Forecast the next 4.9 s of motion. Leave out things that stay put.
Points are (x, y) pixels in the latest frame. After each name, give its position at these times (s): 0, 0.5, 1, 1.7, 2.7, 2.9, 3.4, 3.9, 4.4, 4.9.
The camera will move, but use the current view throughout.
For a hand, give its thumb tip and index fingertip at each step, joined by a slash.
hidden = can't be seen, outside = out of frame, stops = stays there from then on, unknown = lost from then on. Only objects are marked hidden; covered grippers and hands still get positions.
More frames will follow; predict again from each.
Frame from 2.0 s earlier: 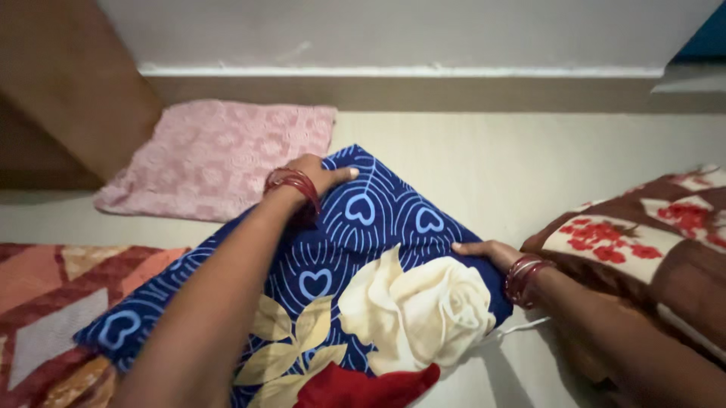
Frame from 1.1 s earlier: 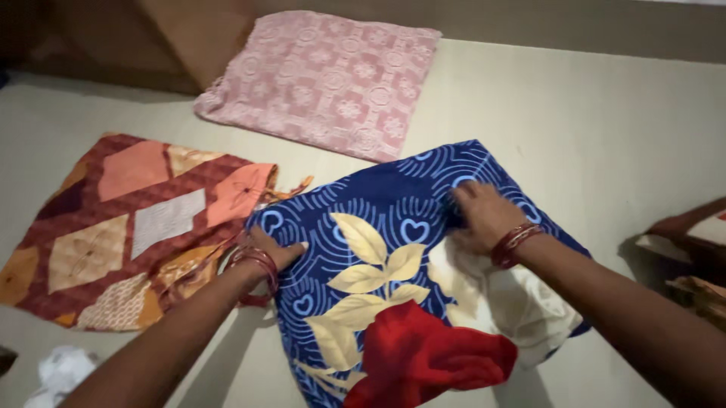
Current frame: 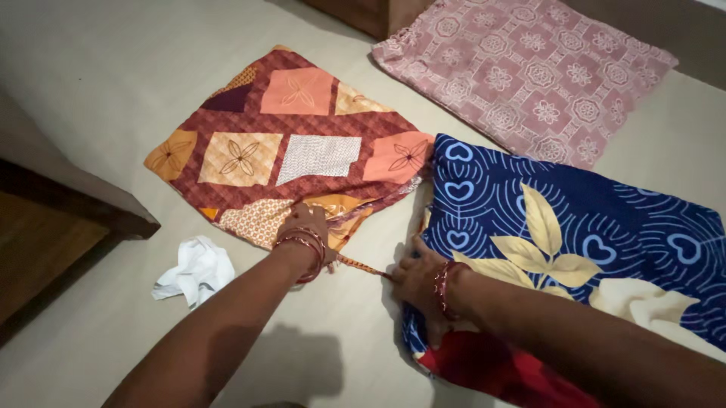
blue floral pillow: (567, 278) (554, 269) (525, 279) (512, 279) (511, 279) (513, 279) (505, 270) (498, 273) (501, 267) (490, 267)
orange and maroon patchwork pillowcase: (289, 153) (293, 153) (293, 160) (283, 165) (294, 173) (288, 171) (276, 170) (279, 173) (281, 173) (284, 182)
left hand: (334, 263)/(314, 213) (337, 260)/(342, 240) (349, 253)/(345, 255) (323, 262)/(325, 265) (401, 254)/(379, 245) (415, 203)/(383, 207) (374, 200)/(363, 203) (369, 140)/(368, 147) (367, 146)/(363, 134) (428, 104)/(417, 109)
right hand: (443, 344)/(403, 296) (411, 284)/(407, 242) (357, 234)/(375, 206) (359, 242)/(363, 213) (447, 153)/(471, 123) (444, 160)/(497, 122) (451, 152)/(498, 132) (455, 139)/(490, 128) (456, 138)/(489, 125) (438, 159)/(451, 125)

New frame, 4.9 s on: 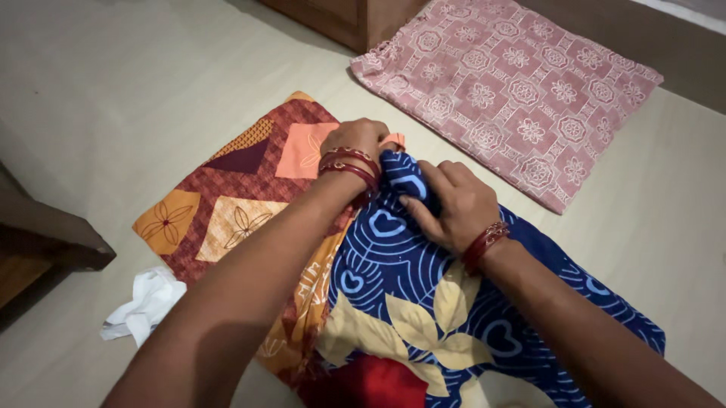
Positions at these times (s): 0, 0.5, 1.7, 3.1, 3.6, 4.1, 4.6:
blue floral pillow: (459, 329) (459, 343) (478, 351) (468, 331) (470, 330) (455, 303) (463, 307)
orange and maroon patchwork pillowcase: (255, 210) (267, 210) (277, 223) (307, 195) (288, 210) (288, 186) (297, 184)
left hand: (398, 139)/(388, 142) (409, 169)/(397, 146) (303, 347)/(313, 280) (323, 316)/(323, 305) (369, 366)/(332, 348) (379, 199)/(378, 180) (404, 174)/(402, 151)
right hand: (406, 203)/(419, 166) (407, 202)/(412, 185) (350, 406)/(360, 390) (344, 312)/(329, 296) (446, 218)/(476, 189) (441, 166)/(457, 159) (424, 165)/(453, 155)

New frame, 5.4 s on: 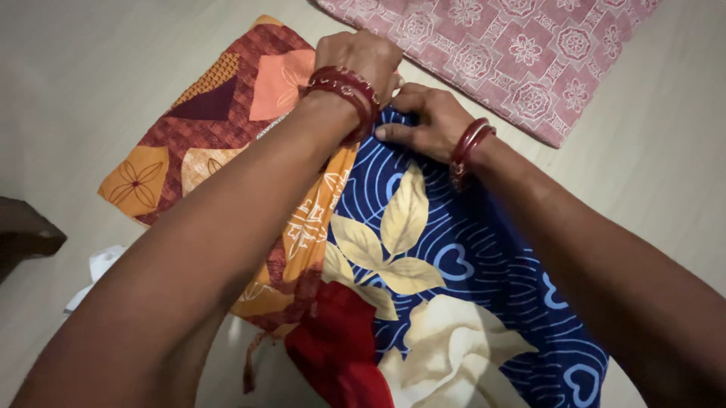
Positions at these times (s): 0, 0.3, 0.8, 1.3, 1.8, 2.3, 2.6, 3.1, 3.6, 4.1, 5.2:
blue floral pillow: (437, 283) (439, 278) (439, 292) (449, 290) (457, 355) (450, 326) (464, 341) (631, 379) outside outside outside
orange and maroon patchwork pillowcase: (238, 153) (229, 159) (235, 168) (249, 166) (256, 197) (252, 169) (249, 130) (225, 109) (407, 143) (425, 117) (464, 111)
left hand: (394, 79)/(383, 72) (380, 102)/(373, 93) (368, 109)/(369, 99) (598, 134)/(633, 110) (325, 357)/(311, 315) (285, 284)/(284, 263) (282, 256)/(269, 229) (463, 148)/(441, 121) (672, 167)/(698, 138) outside (569, 183)/(552, 168)
right hand: (380, 137)/(386, 118) (383, 147)/(390, 120) (411, 179)/(398, 150) (431, 146)/(436, 112) (338, 380)/(366, 342) (333, 344)/(329, 303) (349, 265)/(362, 223) (521, 199)/(543, 136) (691, 243)/(719, 157) (702, 304)/outside (672, 226)/outside

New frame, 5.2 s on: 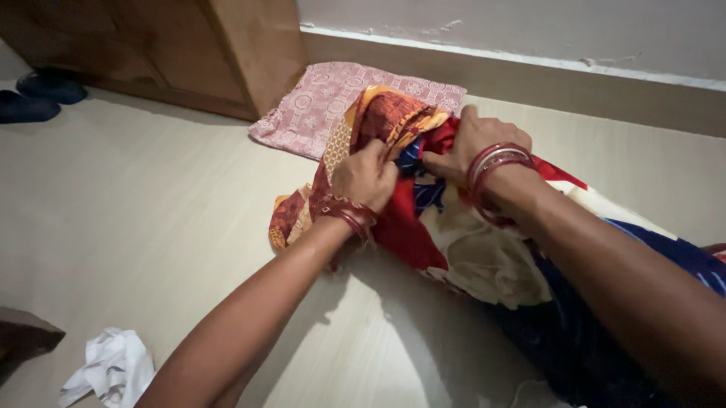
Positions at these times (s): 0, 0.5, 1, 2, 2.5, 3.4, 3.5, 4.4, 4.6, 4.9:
blue floral pillow: (533, 244) (542, 237) (520, 241) (502, 239) (477, 251) (473, 250) (475, 255) (497, 289) (493, 295) (507, 307)
orange and maroon patchwork pillowcase: (346, 159) (361, 107) (386, 89) (354, 229) (351, 232) (338, 241) (336, 238) (339, 236) (337, 240) (345, 272)
left hand: (388, 160)/(382, 160) (450, 162)/(443, 154) (387, 177)/(376, 154) (386, 120)/(381, 121) (393, 192)/(378, 183) (384, 159)/(373, 155) (395, 161)/(376, 151) (381, 137)/(375, 134) (387, 136)/(380, 135) (399, 166)/(389, 160)
right hand: (422, 158)/(469, 135) (445, 83)/(485, 85) (462, 86)/(485, 96) (400, 262)/(398, 221) (447, 218)/(442, 196) (434, 191)/(445, 171) (436, 195)/(445, 162) (456, 225)/(446, 182) (459, 227)/(443, 185) (422, 227)/(414, 173)

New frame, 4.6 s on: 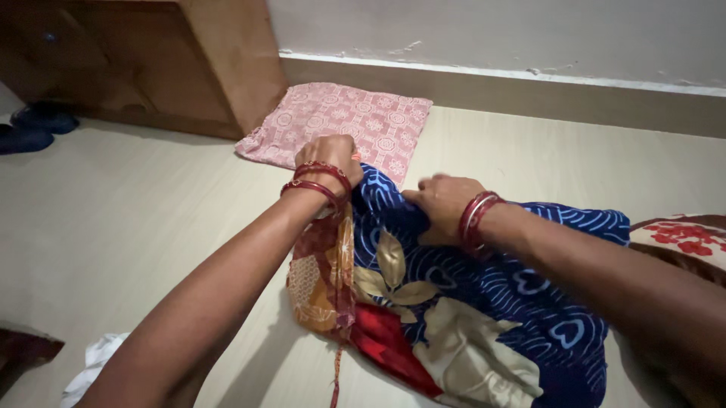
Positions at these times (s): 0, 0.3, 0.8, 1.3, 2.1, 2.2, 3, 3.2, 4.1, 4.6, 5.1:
blue floral pillow: (459, 300) (472, 311) (470, 321) (470, 310) (458, 295) (461, 294) (474, 311) (478, 311) (450, 299) (453, 296) (443, 297)
orange and maroon patchwork pillowcase: (320, 255) (328, 285) (330, 286) (359, 250) (329, 241) (327, 250) (316, 253) (319, 254) (318, 239) (324, 236) (317, 250)
left hand: (356, 159)/(351, 157) (369, 185)/(360, 180) (394, 186)/(392, 184) (417, 198)/(416, 189) (211, 140)/(204, 134) (218, 179)/(200, 154) (399, 209)/(396, 201) (399, 203)/(391, 204) (405, 224)/(400, 206) (362, 285)/(368, 279) (390, 232)/(388, 224)
right hand: (426, 239)/(411, 200) (392, 240)/(384, 190) (405, 241)/(398, 226) (425, 211)/(428, 207) (421, 223)/(417, 209) (414, 218)/(415, 206) (442, 229)/(441, 201) (446, 239)/(449, 224) (418, 243)/(421, 208) (446, 252)/(442, 216) (462, 209)/(451, 173)

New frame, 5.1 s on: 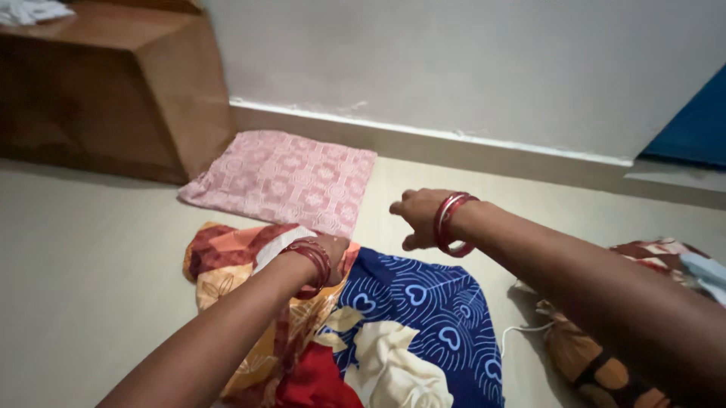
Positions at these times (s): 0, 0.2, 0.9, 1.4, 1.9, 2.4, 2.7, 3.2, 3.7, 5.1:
blue floral pillow: (391, 334) (391, 334) (387, 338) (390, 338) (388, 342) (386, 345) (378, 351) (380, 370) (335, 370) (328, 363)
orange and maroon patchwork pillowcase: (261, 289) (256, 289) (252, 280) (253, 262) (241, 251) (243, 247) (240, 247) (175, 279) (178, 293) (210, 280)
left hand: (337, 268)/(336, 260) (307, 293)/(314, 269) (280, 364)/(271, 343) (253, 311)/(244, 299) (252, 312)/(227, 297) (248, 298)/(229, 287) (229, 295)/(225, 294) (255, 267)/(254, 258) (218, 288)/(214, 280) (300, 257)/(282, 257)
right hand: (406, 249)/(396, 212) (414, 262)/(400, 227) outside/(324, 360) (336, 347)/(332, 291) (340, 301)/(337, 256) (330, 312)/(317, 264) (325, 324)/(306, 276) (312, 328)/(294, 300) (256, 389)/(244, 321) (343, 311)/(339, 278)

